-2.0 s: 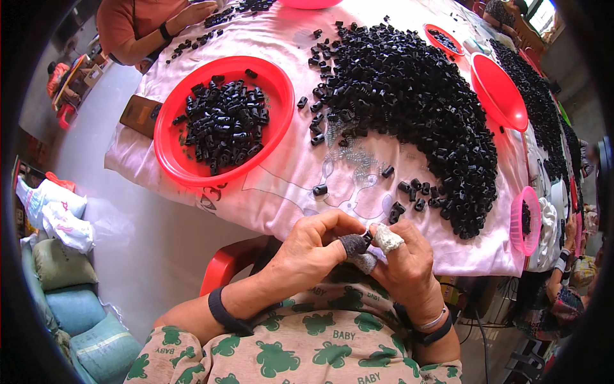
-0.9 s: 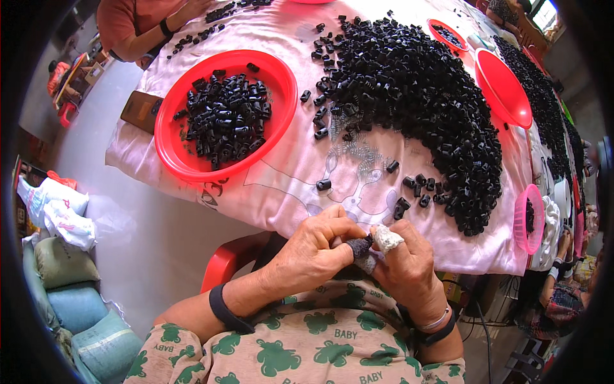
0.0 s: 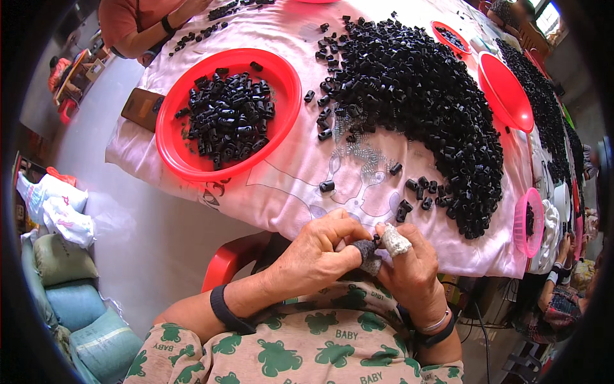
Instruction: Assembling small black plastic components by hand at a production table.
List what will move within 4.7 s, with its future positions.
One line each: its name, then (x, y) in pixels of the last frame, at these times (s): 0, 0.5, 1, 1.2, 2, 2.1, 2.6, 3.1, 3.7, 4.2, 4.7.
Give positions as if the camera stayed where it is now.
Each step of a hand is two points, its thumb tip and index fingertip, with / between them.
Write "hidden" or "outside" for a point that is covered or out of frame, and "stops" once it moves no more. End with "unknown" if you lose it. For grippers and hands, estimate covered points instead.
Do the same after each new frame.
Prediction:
left hand: (360, 254)/(371, 243) (356, 243)/(368, 240) (359, 242)/(371, 238) (357, 245)/(372, 238) (360, 240)/(370, 234) (356, 240)/(369, 233) (363, 236)/(369, 231) (367, 240)/(377, 236) (353, 244)/(370, 236) (355, 246)/(366, 241) (357, 250)/(368, 241)
right hand: (371, 253)/(380, 228) (373, 253)/(380, 219) (387, 243)/(383, 218) (386, 243)/(385, 217) (385, 247)/(384, 220) (383, 249)/(380, 220) (368, 246)/(379, 216) (364, 245)/(384, 219) (365, 249)/(378, 224) stops

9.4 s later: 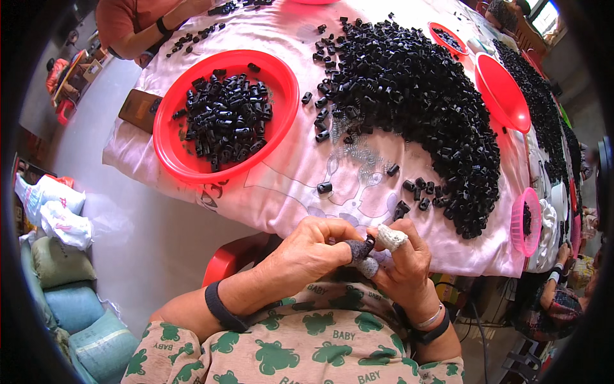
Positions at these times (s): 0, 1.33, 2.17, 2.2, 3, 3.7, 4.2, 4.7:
black plastic cord-lock barrel: (368, 243) (362, 234) (354, 207) (356, 204) (335, 202) (348, 209) (350, 213) hidden
small black plastic plunger: (370, 238) (368, 231) hidden hidden hidden (408, 180) hidden hidden
left hand: (358, 250)/(368, 246) (357, 234)/(359, 236) (348, 217)/(348, 206) (347, 214)/(350, 202) (330, 208)/(332, 196) (337, 220)/(345, 207) (339, 225)/(348, 211) (336, 239)/(354, 221)
right hand: (358, 259)/(372, 228) (369, 241)/(372, 226) (419, 218)/(430, 206) (418, 218)/(429, 207) (397, 231)/(408, 221) (403, 194)/(416, 187) (406, 161)/(412, 149) (403, 181)/(381, 148)

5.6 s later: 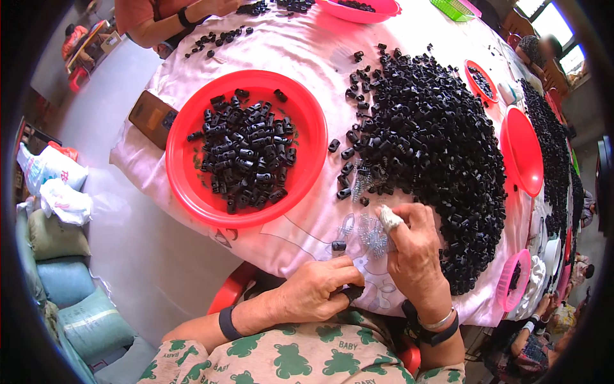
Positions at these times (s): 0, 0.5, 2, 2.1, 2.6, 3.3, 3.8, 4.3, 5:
black plastic cord-lock barrel: hidden hidden (355, 268) (357, 269) (363, 279) (353, 267) (341, 248) (323, 235) (323, 234)
small black plastic plunger: (364, 202) (364, 202) (376, 221) (387, 257) (379, 278) (390, 277) (374, 282) (369, 276) (369, 270)
left hand: (340, 297)/(358, 284) (342, 293)/(359, 280) (347, 275)/(354, 264) (347, 274)/(354, 263) (355, 281)/(360, 273) (346, 273)/(350, 264) (330, 255)/(334, 240) (315, 242)/(319, 228) (317, 240)/(319, 227)
right hand: (398, 238)/(386, 217) (378, 219)/(369, 200) (379, 232)/(378, 211) (386, 267)/(387, 247) (369, 291)/(377, 268) (377, 289)/(386, 267) (374, 295)/(372, 274) (377, 296)/(371, 270) (416, 249)/(416, 229)

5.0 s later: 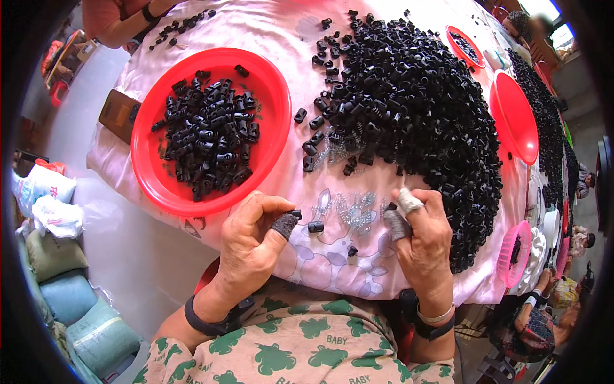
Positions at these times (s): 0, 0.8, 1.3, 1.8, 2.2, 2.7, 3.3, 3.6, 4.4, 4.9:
black plastic cord-lock barrel: (296, 214) (295, 215) (301, 222) (329, 249) (333, 255) (332, 251) (327, 247) (326, 250) (317, 231) (325, 241)
left hand: (289, 222)/(291, 207) (290, 223)/(291, 210) (295, 231)/(297, 215) (315, 252)/(318, 240) (321, 262)/(329, 243) (321, 260)/(330, 245) (321, 255)/(328, 240) (320, 259)/(328, 242) (303, 239)/(312, 227) (313, 250)/(318, 234)
right hand: (404, 224)/(402, 201) (407, 223)/(403, 200) (406, 229)/(402, 208) (393, 242)/(396, 226) (351, 271)/(351, 251) (349, 264)/(341, 243) (347, 269)/(337, 250) (347, 267)/(332, 244) (390, 271)/(389, 249) (362, 267)/(355, 246)

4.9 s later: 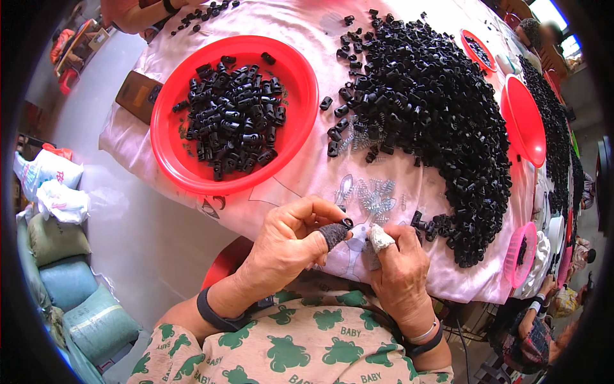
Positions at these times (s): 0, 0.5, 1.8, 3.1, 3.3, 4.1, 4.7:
black plastic cord-lock barrel: (347, 224) (366, 258) stops
small black plastic plunger: (375, 246) (377, 256) (372, 252) stops
left hand: (335, 232)/(341, 217) (360, 262)/(366, 253) (355, 264)/(364, 250) (352, 270)/(363, 258) (348, 272)/(358, 258) (348, 271)/(353, 265) (353, 266)/(355, 264)
right hand: (378, 255)/(374, 233) (371, 268)/(384, 246) (366, 272)/(377, 248) (361, 273)/(370, 250) (366, 269)/(376, 247) (360, 273)/(373, 258) (368, 271)/(376, 264)

